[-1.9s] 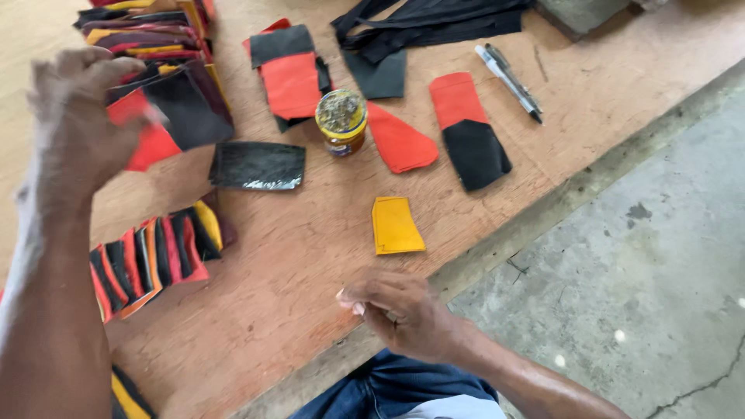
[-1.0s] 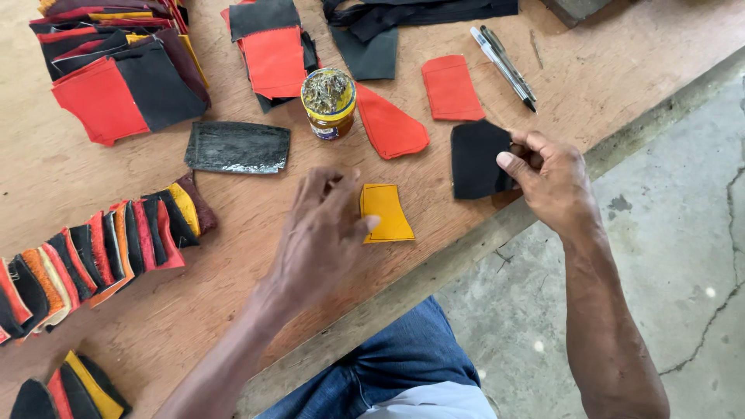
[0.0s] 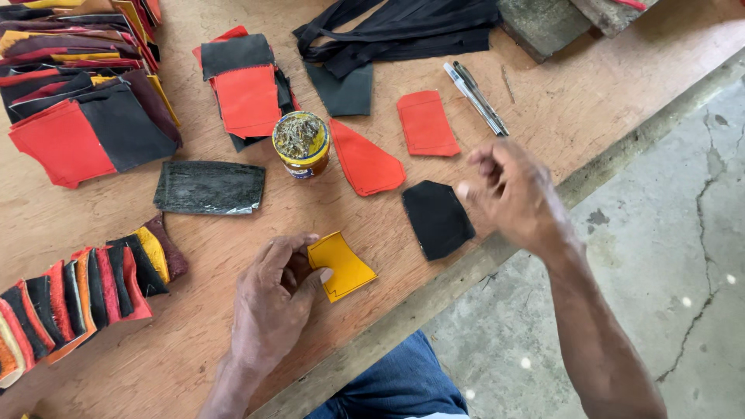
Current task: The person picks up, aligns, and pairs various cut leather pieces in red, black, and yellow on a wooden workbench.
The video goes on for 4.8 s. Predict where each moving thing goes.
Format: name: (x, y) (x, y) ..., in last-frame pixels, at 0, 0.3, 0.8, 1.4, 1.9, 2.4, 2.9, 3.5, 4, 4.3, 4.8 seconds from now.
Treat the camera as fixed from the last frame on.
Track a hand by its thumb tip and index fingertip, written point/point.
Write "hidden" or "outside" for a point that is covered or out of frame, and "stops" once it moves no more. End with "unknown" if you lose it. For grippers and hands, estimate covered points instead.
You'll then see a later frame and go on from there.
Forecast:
red triangular leather piece: (365, 161) (365, 161) (364, 178) (356, 189) stops
red rectangular leather piece: (427, 125) (427, 125) (427, 125) (427, 125) (427, 125) (429, 123) (455, 98) (444, 116) (439, 124) (431, 130) (431, 130)
left hand: (326, 276)/(312, 240) (328, 272)/(316, 238) (325, 272)/(315, 235) (323, 272)/(317, 234) (324, 271)/(316, 233) (325, 268)/(316, 232) (324, 269)/(316, 231) (315, 261)/(310, 223) (314, 264)/(309, 226) stops
right hand: (460, 191)/(471, 160) (391, 171)/(398, 119) (375, 171)/(393, 177) (384, 163)/(421, 180) (475, 95)/(464, 85) (424, 121)/(434, 88) (472, 114)/(477, 109) (466, 126)/(472, 96) (467, 135)/(469, 104) (453, 122)/(451, 102) (386, 177)/(372, 137)

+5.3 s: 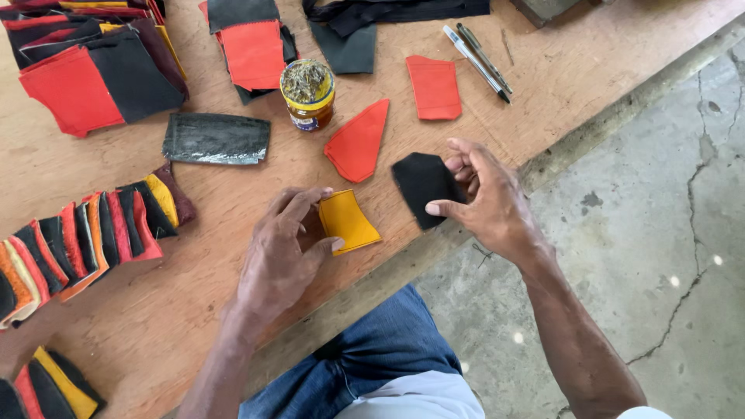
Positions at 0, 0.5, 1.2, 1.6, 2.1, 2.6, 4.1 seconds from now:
small black leather piece with clipped corners: (425, 187) (412, 210) (412, 210) (409, 209) (417, 179) (415, 178) (449, 164)
red rectangular leather piece: (434, 88) (434, 88) (434, 88) (434, 88) (434, 88) (434, 88) (440, 68)
left hand: (338, 246)/(329, 191) (299, 231)/(299, 194) (255, 265)/(254, 245) (267, 271)/(266, 253) (270, 274)/(269, 254) (272, 276)/(272, 256) (322, 290)/(326, 260)
right hand: (434, 205)/(454, 143) (472, 172)/(460, 154) (459, 184)/(459, 160) (417, 229)/(423, 170) (442, 162)/(445, 147) (441, 158)/(442, 147) (447, 64)/(445, 44)

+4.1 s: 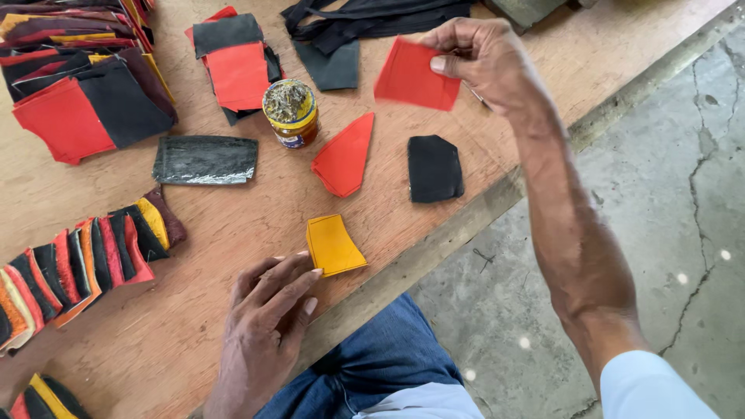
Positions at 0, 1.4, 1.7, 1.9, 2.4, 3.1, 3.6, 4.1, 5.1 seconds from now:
small yellow leather piece: (334, 246) (332, 237) (329, 248) (329, 248) (337, 253) (346, 246) (391, 201) stops
small black leather piece with clipped corners: (434, 169) (434, 169) (434, 172) (434, 184) (433, 181) (446, 142) (465, 129) stops
red rectangular leather piece: (418, 76) (381, 179) (381, 179) (381, 179) (381, 179) (395, 158) (412, 126) stops
large yellow leather piece: (51, 399) (51, 399) (51, 399) (51, 399) (51, 399) (51, 399) (51, 399) (51, 399) outside
dark grey glossy leather piece: (69, 398) (69, 398) (69, 398) (69, 398) (69, 398) (69, 398) (69, 398) (69, 398) outside
matte black four-sided leather piece: (35, 405) (35, 405) (35, 405) (35, 405) (35, 405) (35, 405) (35, 405) (35, 405) outside
bunch of black and red leather pieces: (15, 409) (15, 409) (15, 409) (15, 409) (15, 409) (15, 409) (15, 409) outside outside
left hand: (313, 302)/(315, 271) (379, 301)/(371, 262) (426, 296)/(408, 239) (429, 292)/(409, 236) (342, 273)/(323, 231) (354, 278)/(336, 238) (406, 273)/(393, 226) outside outside/(96, 407)
right hand: (424, 71)/(420, 51) (488, 152)/(476, 125) (445, 212)/(458, 125) (446, 224)/(453, 135) (460, 219)/(472, 118) (420, 196)/(395, 174) (446, 152)/(441, 115) (193, 370)/(179, 345) (124, 390)/(117, 366)

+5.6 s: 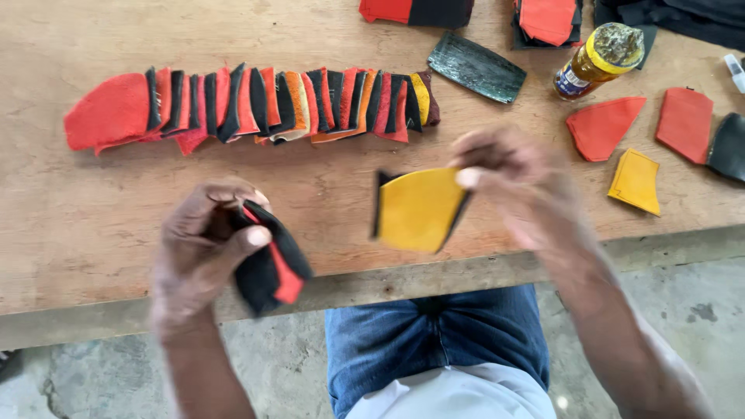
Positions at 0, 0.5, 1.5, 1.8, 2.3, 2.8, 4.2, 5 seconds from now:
large yellow leather piece: (419, 209) (426, 227) (435, 196) (442, 195) (416, 193) (413, 184) (409, 182) (408, 181)
dark grey glossy leather piece: (458, 213) (433, 191) (545, 187) (539, 190) (501, 174) (493, 175) (487, 180) (488, 173)
matte black four-sided leather piece: (286, 244) (309, 207) stops
bunch of black and red leather pieces: (262, 270) (285, 220) (251, 232) stops
left hand: (276, 229)/(258, 196) (313, 209)/(303, 168) (425, 220)/(413, 200) (437, 201)/(423, 165) (403, 189)/(395, 165) (390, 189)/(398, 162) (382, 184)/(394, 157) (381, 182)/(391, 156)
right hand: (462, 175)/(460, 148) (457, 225)/(434, 208) (569, 176)/(553, 157) (640, 131)/(544, 157) (584, 102)/(501, 143) (562, 93)/(488, 137) (553, 118)/(496, 142) (559, 107)/(493, 140)

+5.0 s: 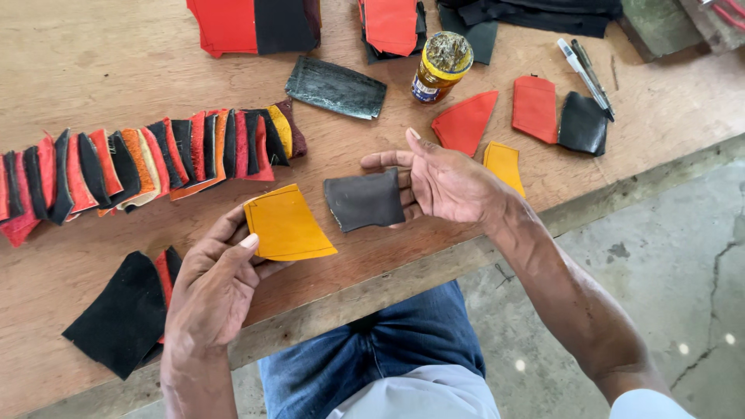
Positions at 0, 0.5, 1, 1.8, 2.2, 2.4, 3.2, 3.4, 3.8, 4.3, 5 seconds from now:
matte black four-sided leather piece: (173, 262) (173, 262) (173, 262) (173, 262) (173, 262) (173, 262) (173, 262) (173, 262) (173, 262) (196, 304) (251, 312)
bunch of black and red leather pieces: (120, 314) (120, 314) (120, 314) (120, 314) (120, 314) (120, 314) (120, 314) (120, 314) (145, 301) (155, 320) (214, 333)
left hand: (249, 236)/(262, 203) (244, 235)/(258, 207) (243, 234)/(257, 205) (253, 238)/(253, 206) (300, 241)/(260, 198) (369, 263)/(349, 219) (291, 300)/(285, 284) (183, 318)/(165, 301) (175, 316)/(87, 283) (181, 308)/(137, 273) (205, 310)/(200, 284)
right hand: (413, 128)/(365, 165) (404, 124)/(359, 161) (385, 194)/(365, 167) (397, 170)/(365, 174) (399, 155)/(366, 172) (391, 171)/(367, 173) (388, 186)/(373, 175) (385, 191)/(373, 176) (406, 169)/(396, 157) (303, 302)/(290, 283) (239, 297)/(230, 290)

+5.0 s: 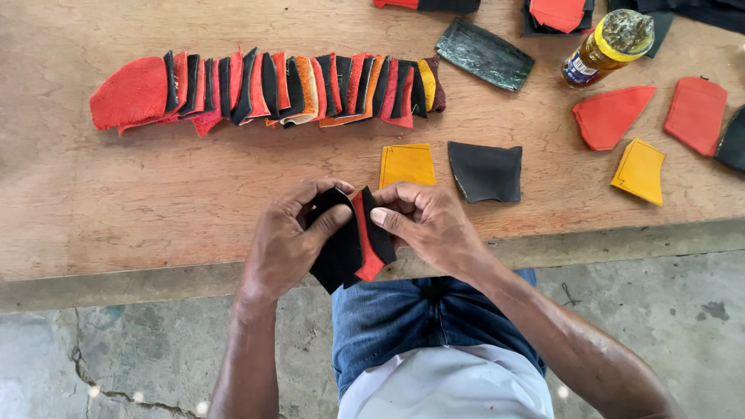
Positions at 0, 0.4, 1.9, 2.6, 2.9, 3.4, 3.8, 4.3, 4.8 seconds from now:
matte black four-sided leather piece: (380, 230) (390, 234) (435, 244) (400, 202) (409, 201) (401, 174) (388, 176) stops
bunch of black and red leather pieces: (339, 242) (347, 246) (222, 272) (231, 208) stops
left hand: (350, 214)/(349, 192) (369, 243)/(358, 210) (246, 230)/(243, 223) (354, 212)/(333, 180) (405, 220)/(375, 171) (372, 170)/(364, 151) (360, 170)/(349, 152) (360, 171)/(351, 156) (349, 166)/(352, 152)
right hand: (375, 214)/(364, 208) (383, 219)/(377, 213) (464, 238)/(466, 225) (495, 189)/(487, 184) (544, 164)/(543, 149) (539, 169)/(547, 143) (536, 169)/(546, 144) (527, 172)/(538, 147) (533, 171)/(540, 148)

